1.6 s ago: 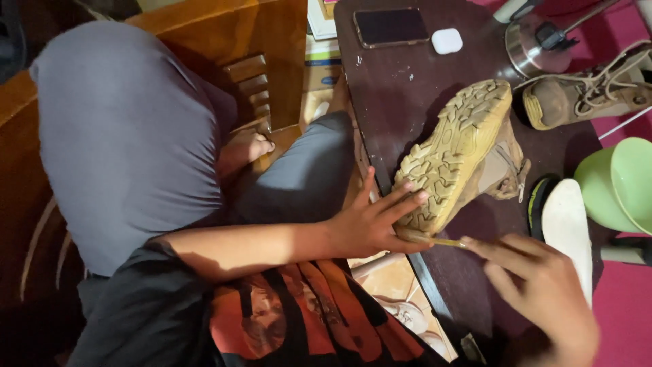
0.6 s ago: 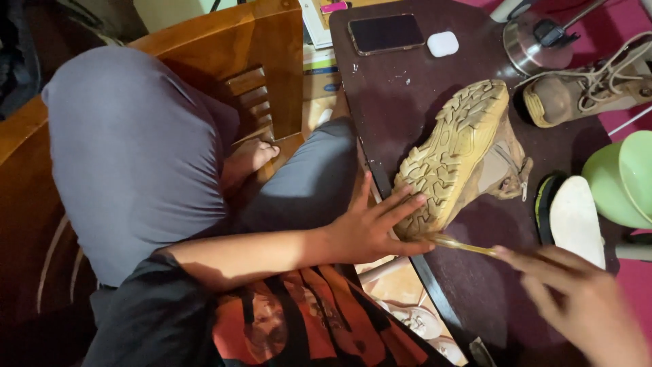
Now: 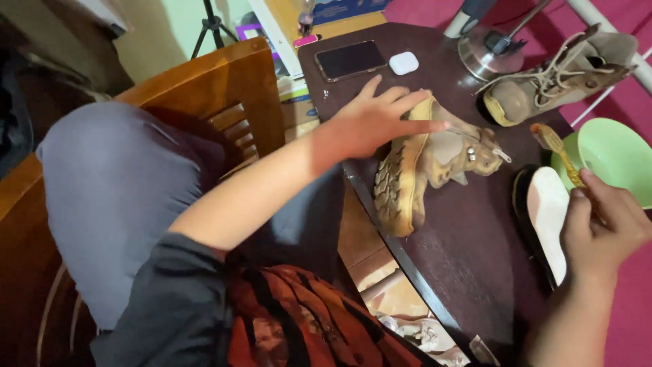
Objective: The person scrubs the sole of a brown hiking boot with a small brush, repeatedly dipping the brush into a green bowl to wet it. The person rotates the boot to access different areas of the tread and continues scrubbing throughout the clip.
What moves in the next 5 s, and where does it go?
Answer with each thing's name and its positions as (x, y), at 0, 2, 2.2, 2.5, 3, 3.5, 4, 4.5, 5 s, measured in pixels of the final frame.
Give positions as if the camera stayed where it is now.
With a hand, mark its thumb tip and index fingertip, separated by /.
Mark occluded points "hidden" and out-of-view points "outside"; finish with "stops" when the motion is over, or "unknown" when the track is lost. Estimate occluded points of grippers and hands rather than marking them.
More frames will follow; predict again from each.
brown hiking boot with zipper and tan sole: (428, 160) (422, 164) (422, 164) (422, 164) (421, 168) (355, 188) (353, 217) (349, 222) (351, 223)
yellow toothbrush: (565, 160) (625, 170) (650, 174) outside (548, 177) (503, 180) (464, 180) (437, 199) (434, 197)
left hand: (372, 127)/(445, 124) (126, 145)/(106, 98) (158, 149)/(136, 107) (319, 203)/(361, 153) (349, 195)/(388, 186) (324, 239)/(304, 183) (315, 262)/(306, 217) (313, 272)/(306, 222) (312, 275)/(313, 228)
right hand: (587, 191)/(586, 171) (649, 177)/(645, 184) unknown

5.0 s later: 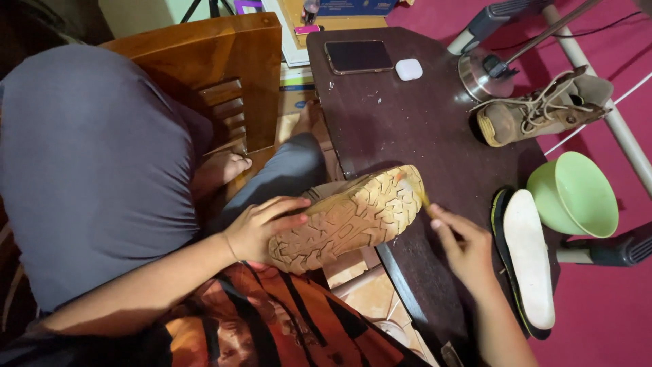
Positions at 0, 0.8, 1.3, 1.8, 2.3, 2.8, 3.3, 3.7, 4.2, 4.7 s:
yellow toothbrush: (426, 203) (414, 205) (406, 208) (402, 214) (415, 207) (443, 200) (428, 208) (426, 211) (439, 201) (432, 210)
left hand: (298, 267)/(306, 219) (298, 247)/(314, 236) (295, 247)/(313, 237) (298, 247)/(313, 238) (291, 233)/(312, 235) (297, 238)/(311, 232) (294, 247)/(311, 225) (297, 262)/(307, 218) stops
right hand: (431, 224)/(425, 214) (429, 224)/(424, 213) (420, 231)/(415, 220) (415, 234)/(410, 226) (432, 233)/(429, 217) (451, 228)/(447, 217) (441, 218)/(437, 210) (439, 222)/(436, 214) stops

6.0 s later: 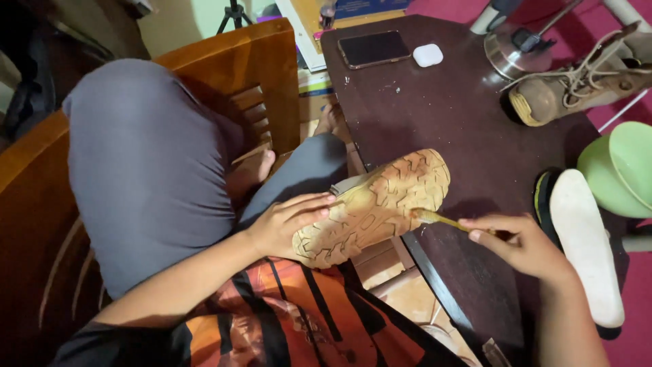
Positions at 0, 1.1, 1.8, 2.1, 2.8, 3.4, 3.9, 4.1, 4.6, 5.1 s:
yellow toothbrush: (451, 223) (462, 211) (471, 191) (471, 195) (471, 189) (459, 181) (479, 178) (470, 173) (464, 177) (452, 179)
left hand: (326, 250)/(330, 211) (323, 255)/(327, 209) (324, 249)/(328, 212) (323, 251)/(328, 214) (309, 240)/(328, 217) (311, 237)/(328, 227) (317, 227)/(330, 218) (319, 233)/(330, 220) (319, 235)/(330, 221) (317, 237)/(332, 229)
right hand: (478, 231)/(467, 218) (484, 227)/(474, 213) (485, 212)/(478, 196) (489, 216)/(479, 199) (482, 203)/(474, 190) (471, 195)/(466, 181) (493, 191)/(482, 177) (475, 182)/(471, 174) (469, 182)/(469, 182) (460, 187)/(456, 183)

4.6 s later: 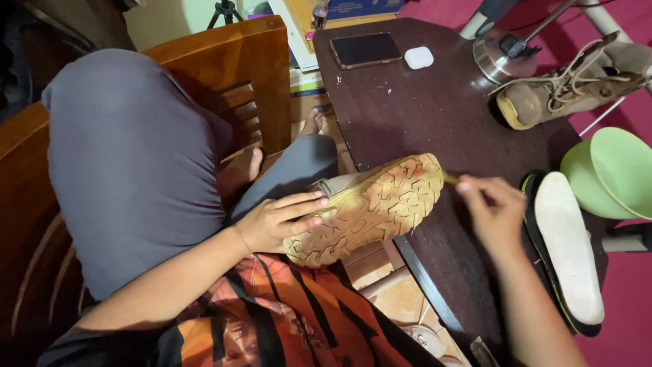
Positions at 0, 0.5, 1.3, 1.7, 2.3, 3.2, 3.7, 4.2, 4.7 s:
yellow toothbrush: (453, 180) (442, 182) (482, 165) (482, 166) (499, 169) (480, 176) (452, 177) (455, 168) (448, 174)
left hand: (309, 236)/(321, 223) (308, 239)/(323, 231) (320, 249)/(329, 217) (318, 259)/(329, 215) (319, 253)/(329, 203) (321, 257)/(327, 189) (327, 264)/(335, 194) stops
right hand: (459, 185)/(458, 185) (449, 190)/(446, 186) (494, 178)/(488, 168) (494, 180)/(488, 169) (510, 188)/(503, 173) (487, 194)/(483, 182) (456, 173)/(465, 181) (459, 169)/(472, 177) (453, 168)/(464, 170)

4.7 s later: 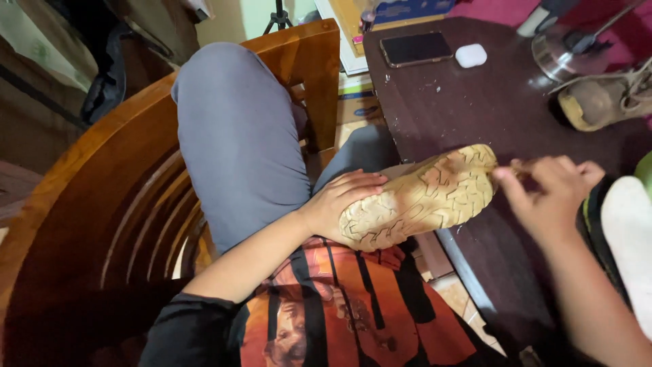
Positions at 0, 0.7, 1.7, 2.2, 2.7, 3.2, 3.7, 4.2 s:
brown hiking boot with zipper and tan sole: (419, 197) (420, 196) (404, 194) stops
yellow toothbrush: (499, 170) (510, 171) (508, 161) (487, 169) (489, 185) (493, 179) (503, 173) (497, 173)
left hand: (369, 249)/(382, 188) (368, 243)/(379, 188) (350, 241)/(357, 189) stops
right hand: (506, 165)/(518, 168) (510, 172)/(520, 170) (512, 159)/(525, 176) (486, 171)/(490, 167) (497, 181)/(500, 181) (500, 178)/(504, 182) (506, 175)/(505, 179) (498, 173)/(495, 183)

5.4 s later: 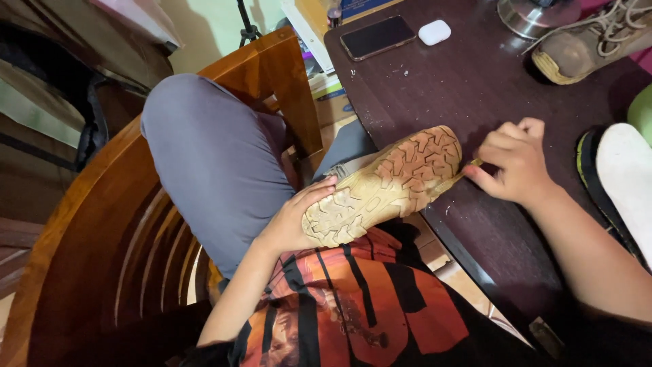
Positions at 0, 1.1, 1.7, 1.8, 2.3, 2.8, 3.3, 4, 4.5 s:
yellow toothbrush: (463, 173) (458, 178) (438, 115) (411, 130) (417, 141) (418, 135) (417, 130) (418, 145) (418, 170)
left hand: (338, 240)/(334, 189) (339, 241)/(334, 188) (309, 255)/(335, 200) (305, 262)/(330, 197) (246, 192)/(185, 159) (225, 163)/(204, 139) (250, 165)/(247, 133) (290, 165)/(315, 143) (341, 184)/(356, 165)
right hand: (467, 162)/(485, 161) (455, 178)/(475, 164) (453, 128)/(429, 113) (421, 139)/(411, 126) (412, 153)/(422, 142) (412, 148)/(424, 138) (410, 144)/(424, 137) (414, 141)/(424, 142) (409, 162)/(439, 145)

